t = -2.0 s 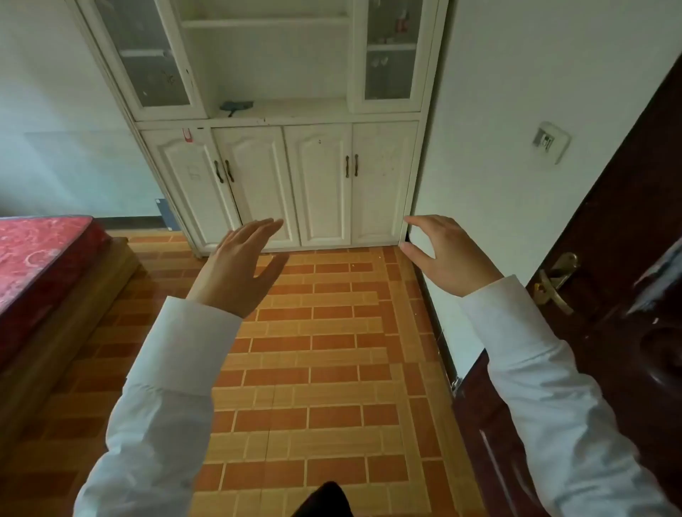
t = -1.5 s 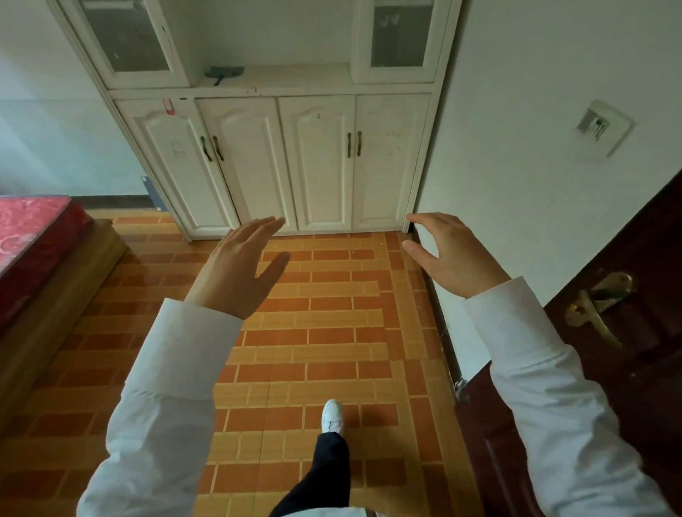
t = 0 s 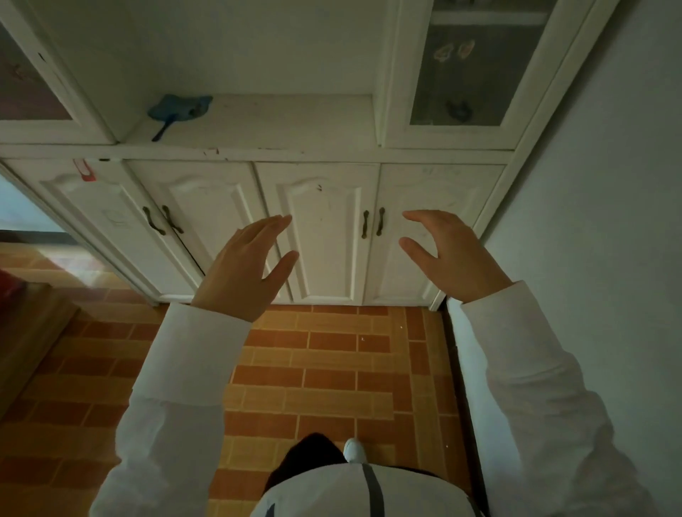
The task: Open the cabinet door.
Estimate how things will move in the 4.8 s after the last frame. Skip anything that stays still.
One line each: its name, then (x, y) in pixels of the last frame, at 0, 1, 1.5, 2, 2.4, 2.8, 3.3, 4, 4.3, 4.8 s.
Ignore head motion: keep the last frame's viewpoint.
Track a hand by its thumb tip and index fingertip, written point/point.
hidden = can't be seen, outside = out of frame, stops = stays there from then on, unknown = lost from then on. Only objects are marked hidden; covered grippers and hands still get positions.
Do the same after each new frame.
white glass-paneled cabinet door: (472, 66) (472, 66) (472, 66) (472, 66) (472, 66) (472, 66) outside outside outside outside
left hand: (295, 252)/(290, 217) (312, 111)/(315, 94) (323, 84)/(326, 67) outside outside outside outside outside outside outside
right hand: (402, 239)/(405, 213) (370, 114)/(378, 103) (380, 85)/(389, 75) outside outside outside outside outside outside outside

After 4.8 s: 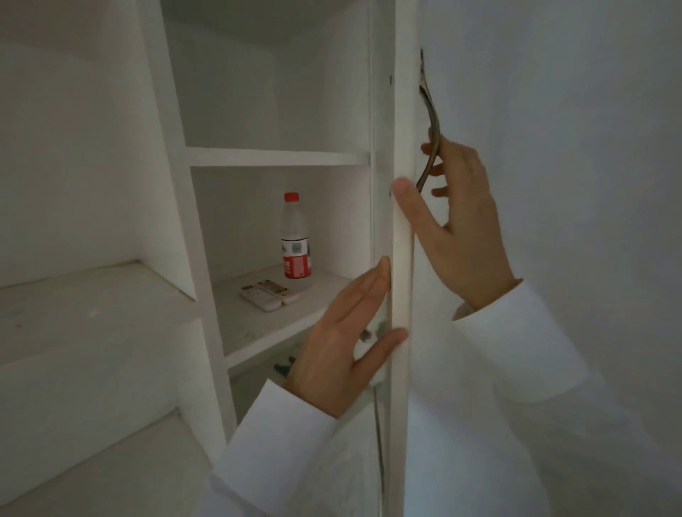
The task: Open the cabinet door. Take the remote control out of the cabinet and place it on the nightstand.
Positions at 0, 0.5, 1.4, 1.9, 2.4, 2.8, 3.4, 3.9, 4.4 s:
white glass-paneled cabinet door: (392, 187) (437, 187) (470, 179) (463, 180) (454, 183) stops
left hand: (404, 326)/(384, 266) (504, 339)/(477, 260) (580, 299)/(572, 243) (584, 295)/(576, 242) (545, 280)/(531, 234) (423, 288)/(406, 255) (281, 289)/(257, 288) (263, 291)/(244, 308) (273, 292)/(251, 296)
right hand: (400, 176)/(423, 140) (500, 187)/(546, 124) (594, 181)/(617, 137) (595, 183)/(614, 141) (592, 193)/(603, 148) (462, 237)/(451, 210) (320, 277)/(312, 268) (277, 281)/(290, 291) (279, 285)/(292, 290)

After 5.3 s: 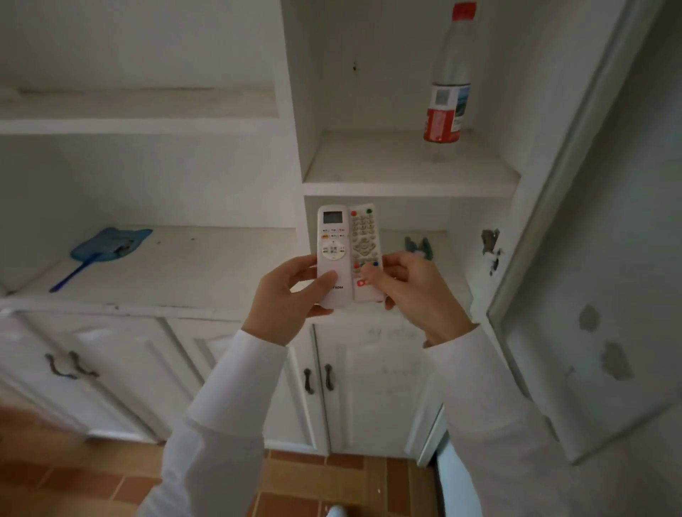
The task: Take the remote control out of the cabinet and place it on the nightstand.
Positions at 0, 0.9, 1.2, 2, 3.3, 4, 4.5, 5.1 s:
white remote with display screen: (334, 256) (197, 406) (103, 468) outside hidden hidden hidden hidden
white remote with colorful buttons: (365, 253) (252, 379) (173, 416) outside hidden hidden hidden hidden
left hand: (331, 276)/(328, 259) (197, 442)/(194, 406) (110, 511)/(103, 471) outside unknown
right hand: (362, 266)/(371, 265) (243, 414)/(252, 404) (161, 453)/(173, 437) outside unknown

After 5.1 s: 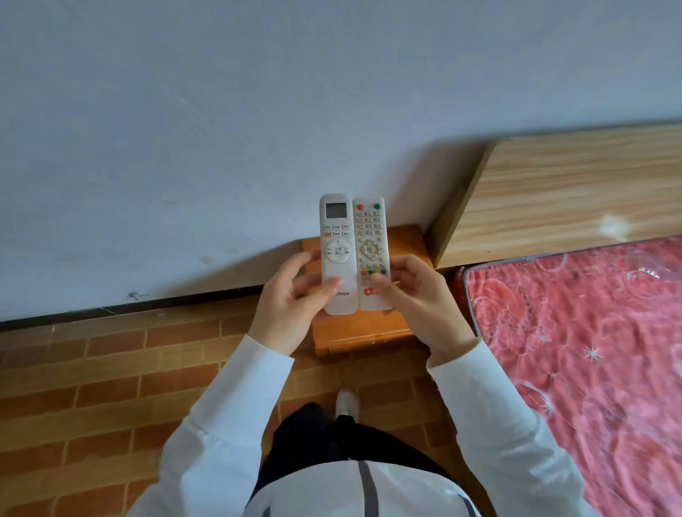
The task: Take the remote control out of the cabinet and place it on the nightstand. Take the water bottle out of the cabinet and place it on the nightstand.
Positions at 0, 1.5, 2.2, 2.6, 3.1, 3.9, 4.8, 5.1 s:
white remote with display screen: (338, 254) (324, 285) (328, 286) (328, 286) (328, 286) (328, 286) hidden hidden
white remote with colorful buttons: (372, 253) (336, 287) (342, 287) (342, 287) (342, 287) (342, 287) hidden hidden
left hand: (340, 280)/(325, 250) (326, 293)/(318, 287) (327, 298)/(317, 286) (309, 281)/(304, 270) (274, 267)/(273, 247) (182, 346)/(168, 316) outside unknown
right hand: (371, 276)/(375, 266) (338, 293)/(342, 291) (342, 293)/(349, 286) (352, 271)/(359, 260) (358, 253)/(364, 231) (309, 287)/(307, 259) outside outside

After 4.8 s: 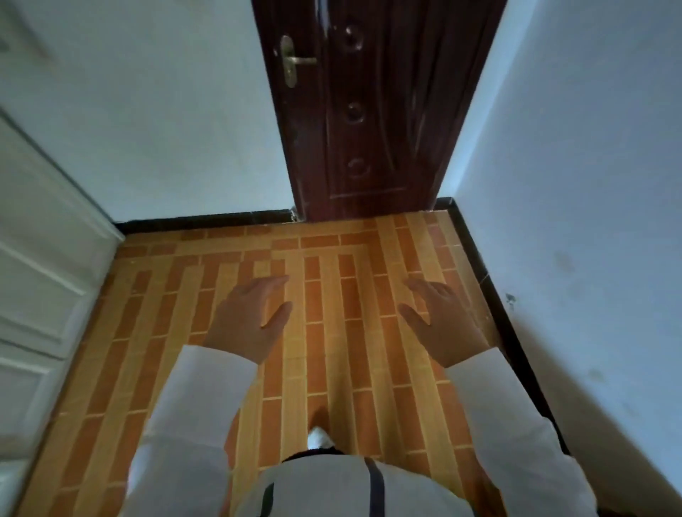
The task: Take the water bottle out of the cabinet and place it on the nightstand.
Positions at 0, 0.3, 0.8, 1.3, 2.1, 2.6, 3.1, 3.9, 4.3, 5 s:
left hand: (287, 302)/(287, 275) (173, 281)/(168, 257) (71, 229)/(57, 217) (6, 159)/outside outside outside outside outside outside outside
right hand: (401, 302)/(404, 277) (278, 253)/(279, 231) (163, 192)/(161, 177) (80, 120)/(73, 113) outside outside outside outside outside outside

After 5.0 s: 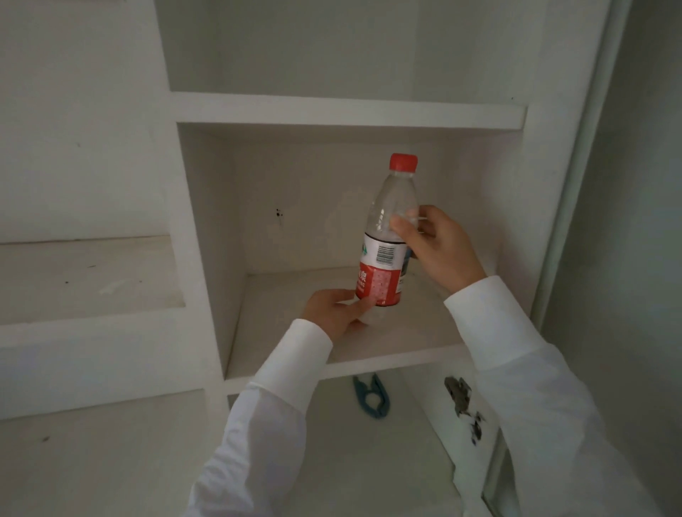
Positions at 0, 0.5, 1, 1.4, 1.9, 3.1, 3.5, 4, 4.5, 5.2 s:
water bottle with red cap and label: (388, 239) (356, 264) (246, 352) outside hidden hidden hidden hidden hidden hidden
left hand: (374, 299)/(356, 294) (345, 347)/(338, 334) (230, 476)/(232, 444) outside unknown
right hand: (391, 219)/(399, 221) (364, 249)/(371, 238) (226, 373)/(245, 323) outside unknown

